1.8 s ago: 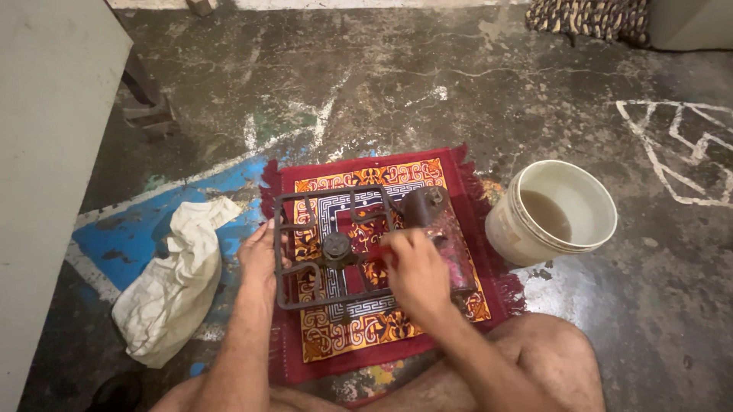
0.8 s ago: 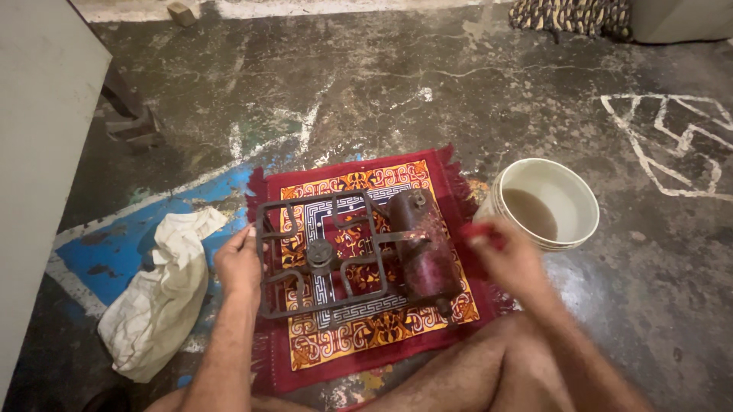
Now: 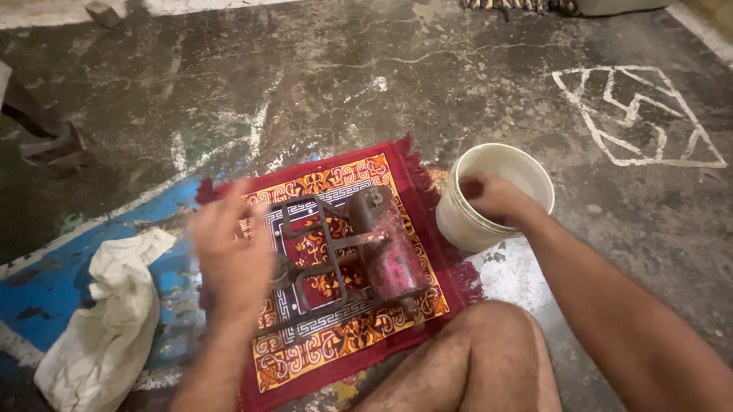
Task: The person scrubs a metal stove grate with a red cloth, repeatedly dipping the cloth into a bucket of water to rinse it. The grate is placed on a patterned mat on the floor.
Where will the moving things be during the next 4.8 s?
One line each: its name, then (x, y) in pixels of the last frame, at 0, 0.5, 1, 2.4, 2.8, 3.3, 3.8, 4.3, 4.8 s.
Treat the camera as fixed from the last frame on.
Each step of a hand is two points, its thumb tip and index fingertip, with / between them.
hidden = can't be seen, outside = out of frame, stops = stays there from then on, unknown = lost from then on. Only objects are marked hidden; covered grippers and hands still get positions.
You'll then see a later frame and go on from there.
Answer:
red cloth: (471, 189) hidden hidden (519, 162) hidden hidden hidden hidden hidden
left hand: (260, 210)/(246, 184) (488, 206)/(494, 193) (487, 210)/(488, 204) (496, 194)/(509, 160) (501, 191)/(518, 165) (487, 187)/(488, 184) (497, 201)/(496, 193) (509, 185)/(525, 163) (492, 185)/(494, 188)
right hand: (466, 207)/(468, 182) (474, 231)/(480, 209) (480, 233)/(482, 223) (505, 193)/(509, 192) (501, 214)/(492, 208) (496, 202)/(506, 187) (496, 192)/(499, 172) (504, 213)/(496, 203) (500, 196)/(508, 189)

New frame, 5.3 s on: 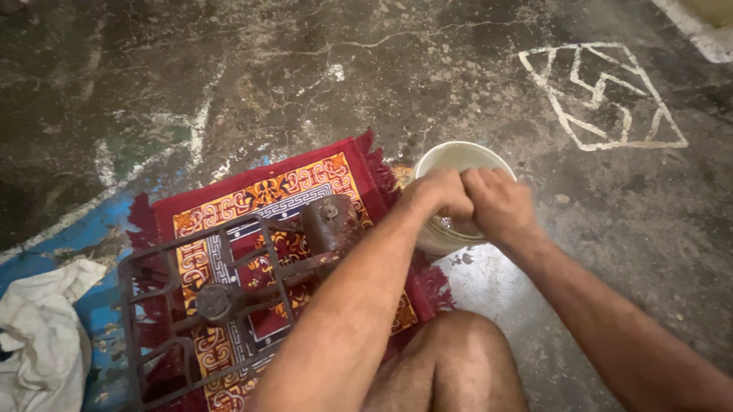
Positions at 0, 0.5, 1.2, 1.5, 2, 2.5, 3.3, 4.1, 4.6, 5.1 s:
red cloth: hidden hidden hidden hidden hidden hidden hidden hidden (403, 242) (332, 251)
left hand: (457, 216)/(457, 208) (478, 201)/(506, 171) (462, 187)/(464, 189) (470, 214)/(467, 199) (458, 197)/(470, 140) (491, 208)/(494, 190) (458, 201)/(459, 205) (467, 224)/(461, 183) (384, 245)/(392, 217) (309, 271)/(307, 264)
right hand: (461, 197)/(467, 182) (476, 200)/(470, 194) (470, 205)/(477, 194) (473, 202)/(481, 191) (468, 204)/(475, 189) (480, 234)/(472, 224) (471, 206)/(476, 196) (472, 205)/(480, 181) (399, 263)/(392, 221) (342, 260)/(346, 238)

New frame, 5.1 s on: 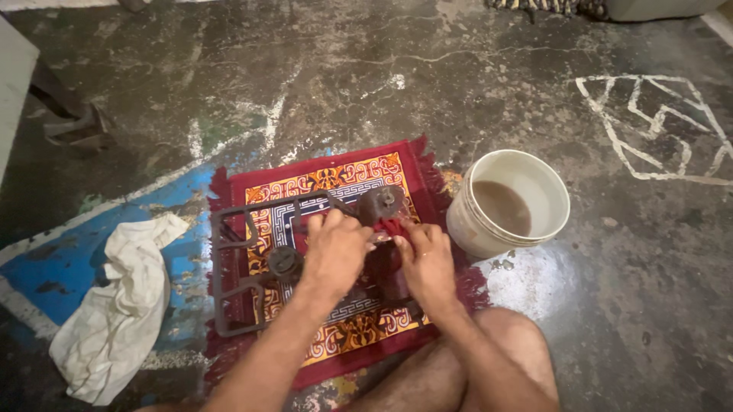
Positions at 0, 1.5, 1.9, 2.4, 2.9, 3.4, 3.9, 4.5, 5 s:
red cloth: (391, 230) (336, 240) (319, 215) (313, 244) (321, 234) (315, 212) (317, 207) (304, 207) (302, 208)
left hand: (370, 244)/(367, 239) (209, 245)/(207, 241) stops
right hand: (398, 239)/(404, 220) (341, 262)/(346, 247) (319, 205)/(322, 195) (322, 236)/(322, 226) (332, 249)/(336, 231) (328, 214)/(330, 200) (319, 188)/(323, 176) (307, 189)/(308, 181) (310, 201)/(307, 189)

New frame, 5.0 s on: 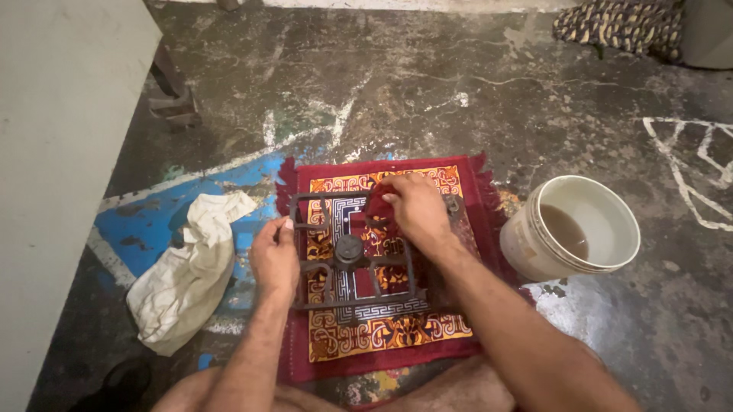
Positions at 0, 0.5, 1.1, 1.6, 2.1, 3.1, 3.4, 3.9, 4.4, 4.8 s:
red cloth: (378, 201) (379, 202) (334, 204) (311, 189) (356, 202) (290, 202) (295, 183) (299, 208) (295, 223) (282, 230)
left hand: (288, 224)/(288, 221) (289, 224)/(289, 219) (290, 224)/(289, 218) (287, 223)/(288, 217) (288, 224)/(289, 218) (279, 236)/(290, 220) (284, 238)/(296, 222) (254, 240)/(252, 228) (250, 242)/(249, 230) (247, 242)/(245, 233)
right hand: (387, 195)/(385, 184) (384, 193)/(384, 181) (333, 195)/(334, 184) (310, 192)/(312, 185) (362, 191)/(364, 183) (294, 208)/(294, 199) (284, 192)/(293, 164) (294, 239)/(278, 225) (295, 263)/(269, 248) (282, 237)/(275, 225)

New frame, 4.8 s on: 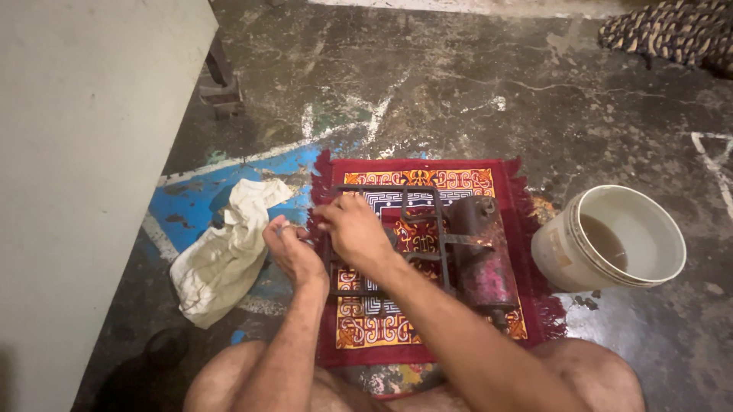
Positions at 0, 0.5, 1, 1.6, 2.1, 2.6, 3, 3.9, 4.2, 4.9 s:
red cloth: (322, 217) (323, 216) (320, 233) (343, 256) (378, 273) (375, 274) (404, 267) (419, 270) (421, 246) (424, 232)
left hand: (287, 227)/(284, 218) (294, 223)/(303, 216) (299, 220)/(318, 220) (327, 207)/(331, 206) (330, 211)/(325, 206) stops
right hand: (322, 224)/(316, 212) (325, 220)/(322, 208) (331, 236)/(317, 229) (336, 310)/(318, 296) (402, 315)/(384, 297) (380, 311)/(361, 293) (401, 308)/(383, 292) (430, 291)/(432, 272) (439, 236)/(437, 226) (436, 220)/(435, 210)

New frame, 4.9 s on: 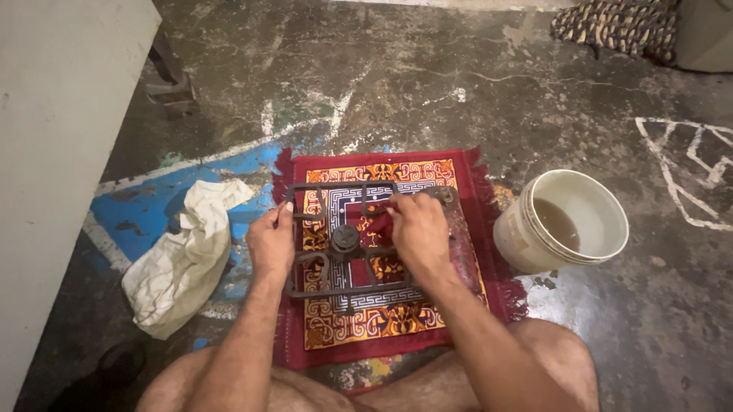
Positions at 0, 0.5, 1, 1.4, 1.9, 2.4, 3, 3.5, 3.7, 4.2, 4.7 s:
red cloth: (384, 223) (386, 222) (398, 234) (392, 242) (392, 230) (393, 228) (393, 233) (394, 247) (392, 227) (392, 247) (392, 243)
right hand: (394, 210)/(393, 201) (398, 206)/(398, 200) (402, 234)/(405, 227) (397, 240)/(397, 233) (400, 227)/(405, 216) (398, 216)/(402, 209) (400, 233)/(405, 226) (404, 260)/(407, 252) (400, 218)/(403, 211) (403, 263)/(407, 256) (400, 256)/(404, 249)

